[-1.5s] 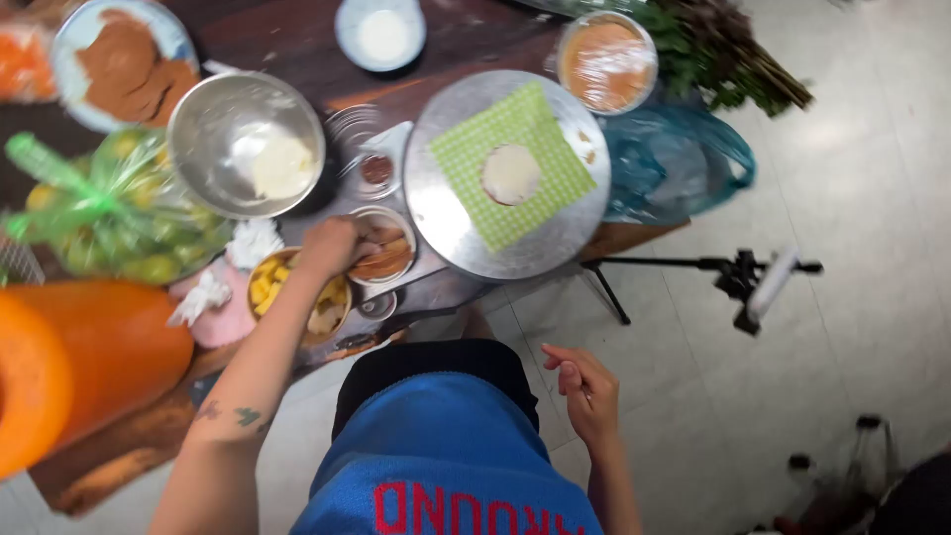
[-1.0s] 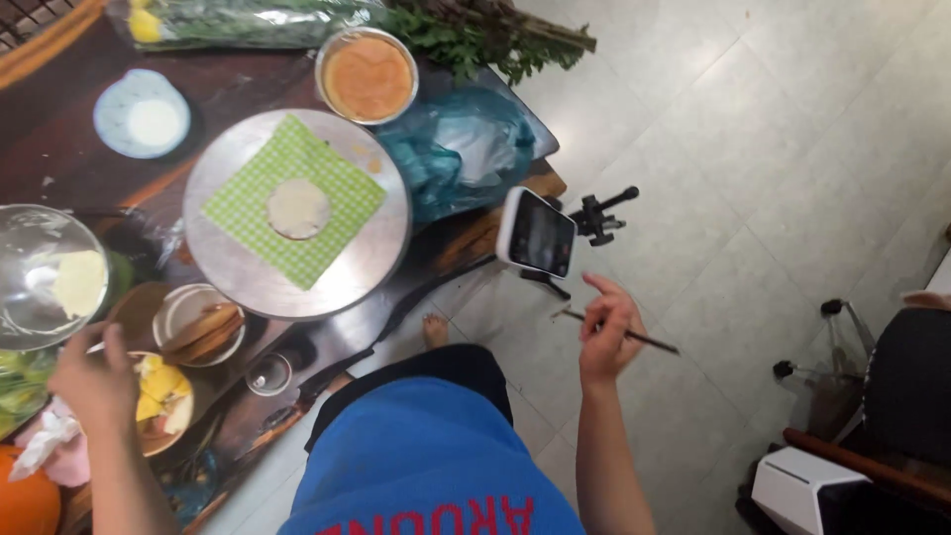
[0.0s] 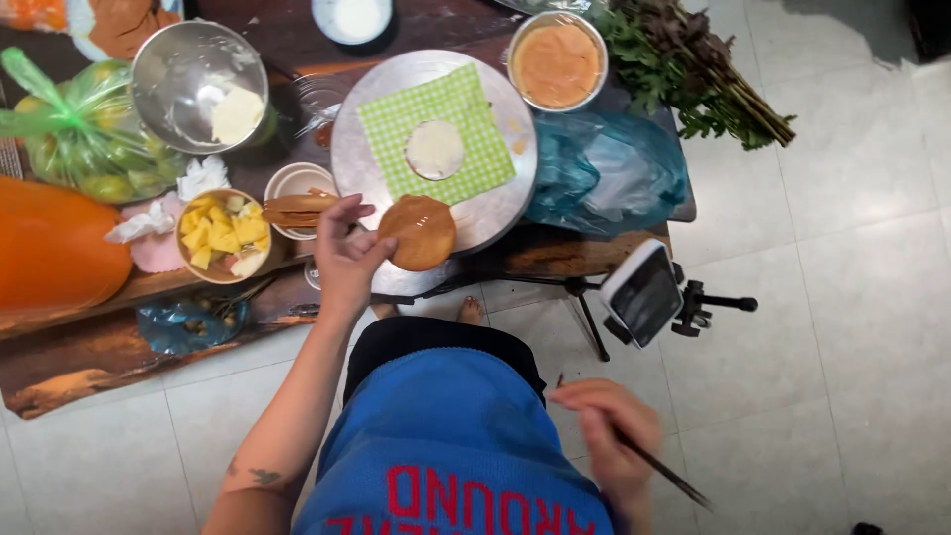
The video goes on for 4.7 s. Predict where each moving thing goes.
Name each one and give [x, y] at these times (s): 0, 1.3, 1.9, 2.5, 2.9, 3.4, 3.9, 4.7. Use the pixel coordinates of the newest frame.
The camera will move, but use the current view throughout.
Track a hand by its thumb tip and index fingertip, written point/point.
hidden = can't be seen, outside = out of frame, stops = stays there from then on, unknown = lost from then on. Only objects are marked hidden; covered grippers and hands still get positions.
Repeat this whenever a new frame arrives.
long black-handled brush: [632, 446] [410, 197] [415, 174] [403, 195] [375, 197] [475, 261] [495, 283] [618, 369]
round brown cake slice: [418, 232] [349, 203] [359, 212] [323, 210] [351, 131] [435, 143] [424, 145] [420, 151]
bunch of brown cake slices: [300, 211] [339, 206] [369, 205] [340, 185] [316, 140] stops
left hand: [390, 240]/[354, 198] [324, 194]/[315, 163] [337, 196]/[336, 160] [305, 193]/[313, 160] [324, 117]/[324, 95] [419, 131]/[417, 115] [409, 136]/[399, 117] [419, 171]/[405, 124]
right hand: [617, 395]/[596, 392] [384, 191]/[384, 195] [382, 186]/[384, 186] [369, 194]/[372, 196] [376, 218]/[367, 218] [471, 271]/[464, 270] [496, 296]/[488, 294] [608, 346]/[601, 338]

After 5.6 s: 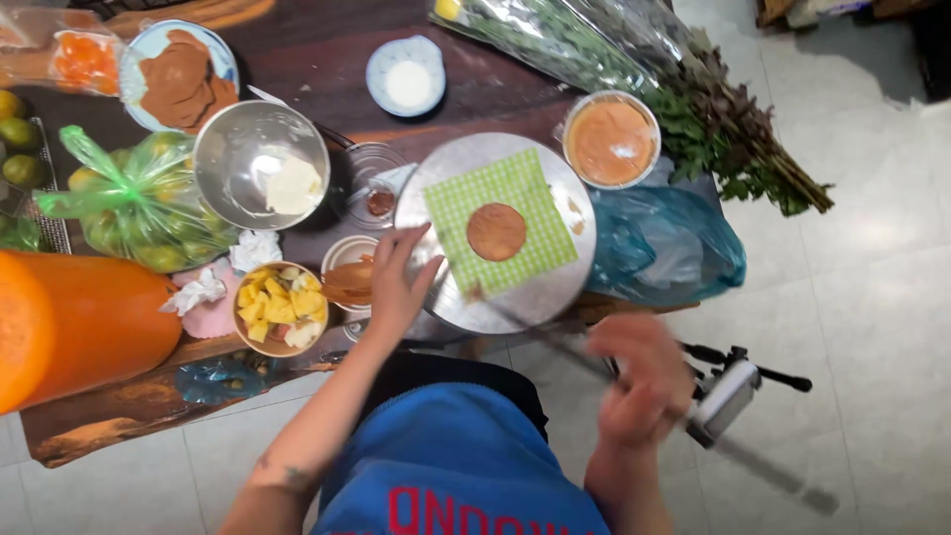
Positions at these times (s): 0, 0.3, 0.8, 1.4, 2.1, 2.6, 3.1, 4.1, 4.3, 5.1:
long black-handled brush: [632, 386] [461, 86] [479, 91] [470, 96] [556, 338] [566, 360] [565, 361] [428, 146] [436, 150] [547, 332]
round metal cake turntable: [495, 232] [495, 232] [495, 232] [495, 232] [495, 232] [495, 232] [495, 232] [495, 232] [495, 232] [501, 256]
left hand: [441, 263]/[428, 228] [390, 320]/[382, 290] [371, 308]/[364, 284] [377, 306]/[372, 280] [430, 332]/[429, 310] [437, 339]/[434, 315] [437, 338]/[431, 317] [442, 334]/[430, 326] [442, 333]/[429, 325] [435, 332]/[425, 323]
right hand: [629, 366]/[579, 328] [454, 73]/[459, 77] [473, 85]/[481, 90] [463, 93]/[470, 98] [565, 344]/[564, 333] [567, 360]/[563, 357] [565, 359]/[561, 353] [426, 155]/[428, 144] [432, 161]/[434, 153] [548, 343]/[552, 333]

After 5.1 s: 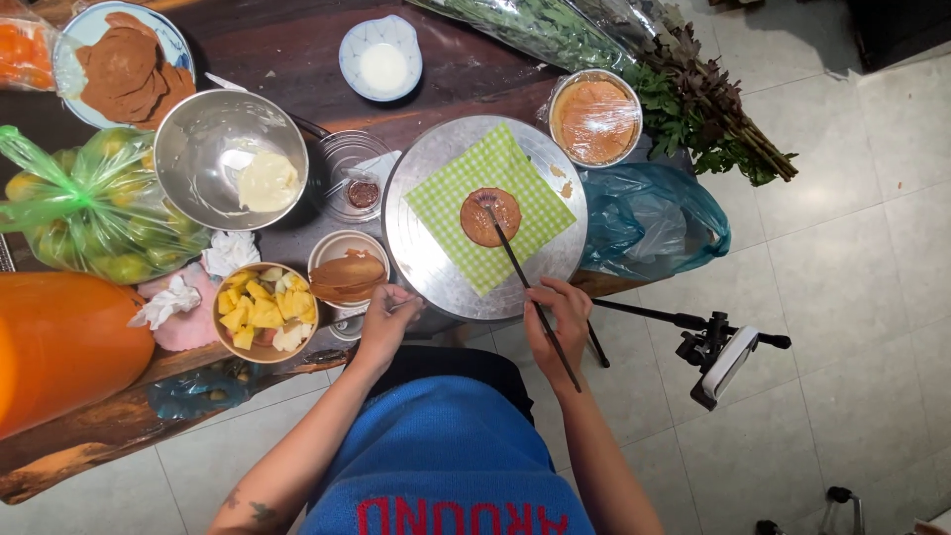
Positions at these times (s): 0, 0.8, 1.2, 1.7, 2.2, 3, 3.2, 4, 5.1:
long black-handled brush: [532, 293] [550, 331] [556, 339] [566, 331] [446, 91] [472, 122] [534, 243] [551, 307] [552, 307]
left hand: [417, 303]/[407, 295] [409, 291]/[398, 286] [406, 275]/[391, 268] [395, 251]/[382, 240] [409, 310]/[389, 289] [435, 316]/[436, 307] stops
right hand: [533, 304]/[536, 293] [549, 340]/[549, 330] [552, 348]/[553, 339] [564, 341]/[564, 334] [448, 95]/[450, 89] [472, 138]/[473, 130] [535, 249]/[539, 242] [550, 313]/[551, 305] [552, 313]/[553, 304]

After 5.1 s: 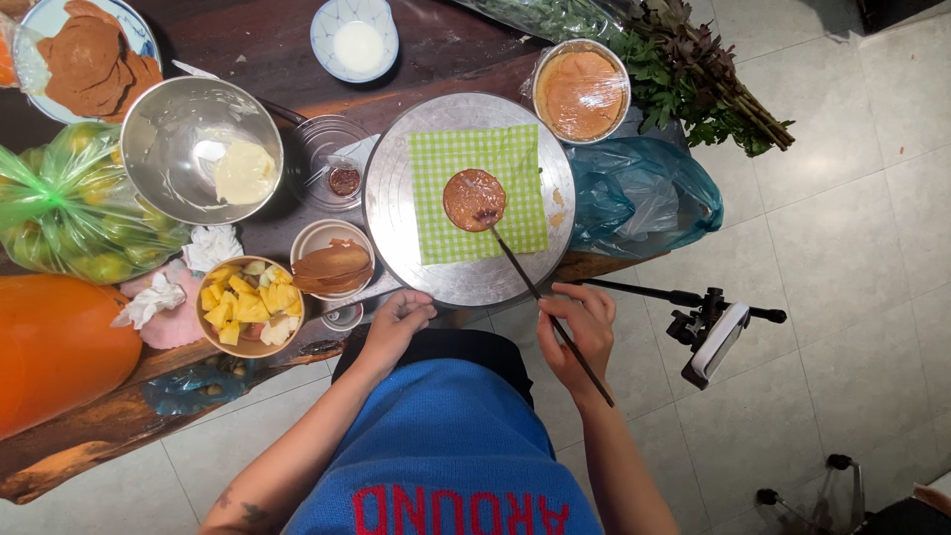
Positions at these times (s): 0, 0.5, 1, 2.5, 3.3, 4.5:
long black-handled brush: [545, 308] [542, 318] [530, 299] [551, 328] [270, 120] [244, 154]
black-handled offset spatula: [241, 91] [241, 91] [241, 91] [241, 91] hidden [337, 129]
left hand: [427, 308]/[430, 302] [425, 309]/[428, 301] [423, 309]/[426, 301] [417, 307]/[420, 298] [348, 322]/[346, 310] [349, 246]/[317, 254]
right hand: [545, 313]/[546, 304] [542, 321]/[542, 313] [533, 310]/[531, 302] [553, 328]/[550, 319] [317, 160]/[276, 132] [381, 132]/[374, 124]

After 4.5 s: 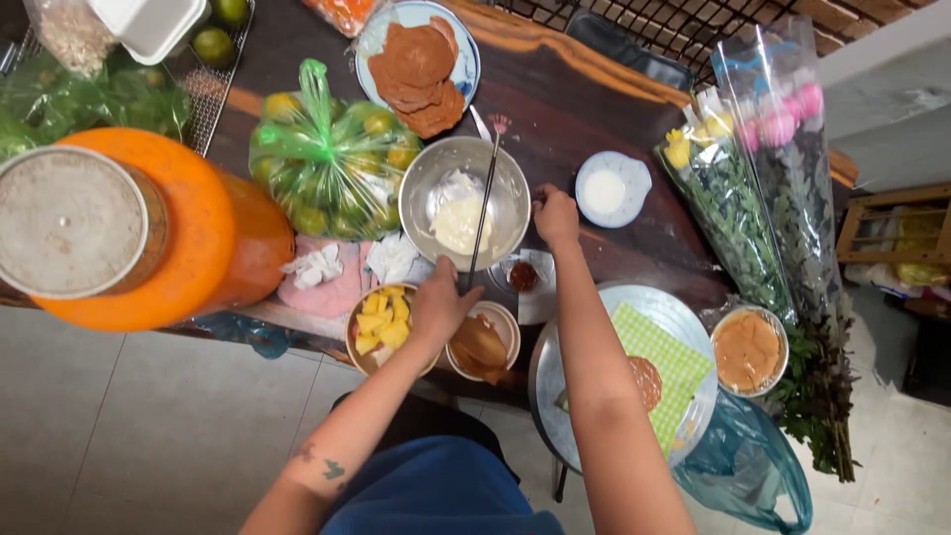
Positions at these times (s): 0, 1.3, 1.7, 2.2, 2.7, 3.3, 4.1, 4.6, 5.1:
black-handled offset spatula: [513, 169] [516, 221] [510, 230] [611, 328] [658, 427] [668, 438] [673, 445] [658, 447] [666, 445]
steel mixing bowl of cream: [465, 204] [474, 167] [479, 172] [491, 202] stops
left hand: [480, 286]/[448, 275] [440, 246]/[424, 236] [440, 246]/[424, 234] [442, 262]/[425, 253] [510, 342]/[507, 323] [516, 341]/[521, 318] stops
right hand: [543, 193]/[540, 182] [539, 236]/[544, 229] [530, 246]/[535, 240] [618, 365]/[619, 355] [643, 456]/[654, 454] [639, 450]/[651, 447] [640, 449]/[653, 444] [628, 448]/[637, 445] [632, 441]/[644, 437]

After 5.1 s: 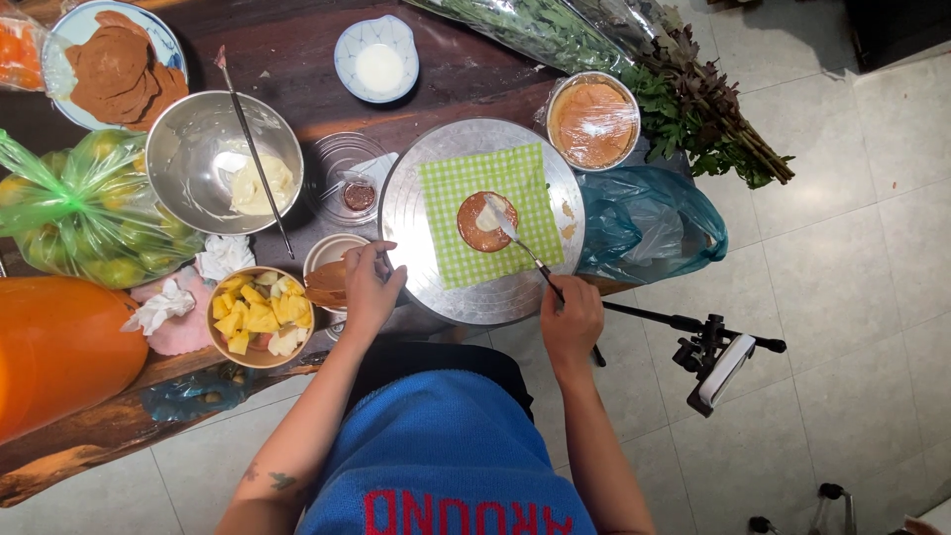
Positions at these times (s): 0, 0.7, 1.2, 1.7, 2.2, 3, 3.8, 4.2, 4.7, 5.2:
long black-handled brush: [257, 155] [257, 155] [257, 155] [257, 155] [257, 155] [244, 165] [253, 154] [239, 137] [205, 120] [214, 127]
black-handled offset spatula: [539, 267] [536, 270] [521, 282] [521, 278] [455, 242] [368, 183] [379, 170] [379, 186] [375, 200] [377, 193]
steel mixing bowl of cream: [224, 162] [224, 162] [224, 162] [224, 162] [224, 162] [272, 158] [284, 159] [291, 159] [265, 138] [275, 153]
left hand: [403, 273]/[393, 247] [403, 272]/[394, 246] [403, 273]/[393, 247] [400, 273]/[390, 246] [356, 248]/[340, 233] [311, 239]/[295, 243] [294, 213]/[268, 221] [280, 212]/[262, 195] [255, 201]/[234, 178] [264, 210]/[258, 193]
right hand: [551, 288]/[554, 278] [546, 294]/[553, 285] [538, 303]/[540, 294] [534, 299]/[537, 291] [489, 268]/[493, 254] [380, 185]/[383, 181] [399, 171]/[400, 165] [399, 178]/[403, 174] [398, 204]/[397, 201] [403, 205]/[399, 201]

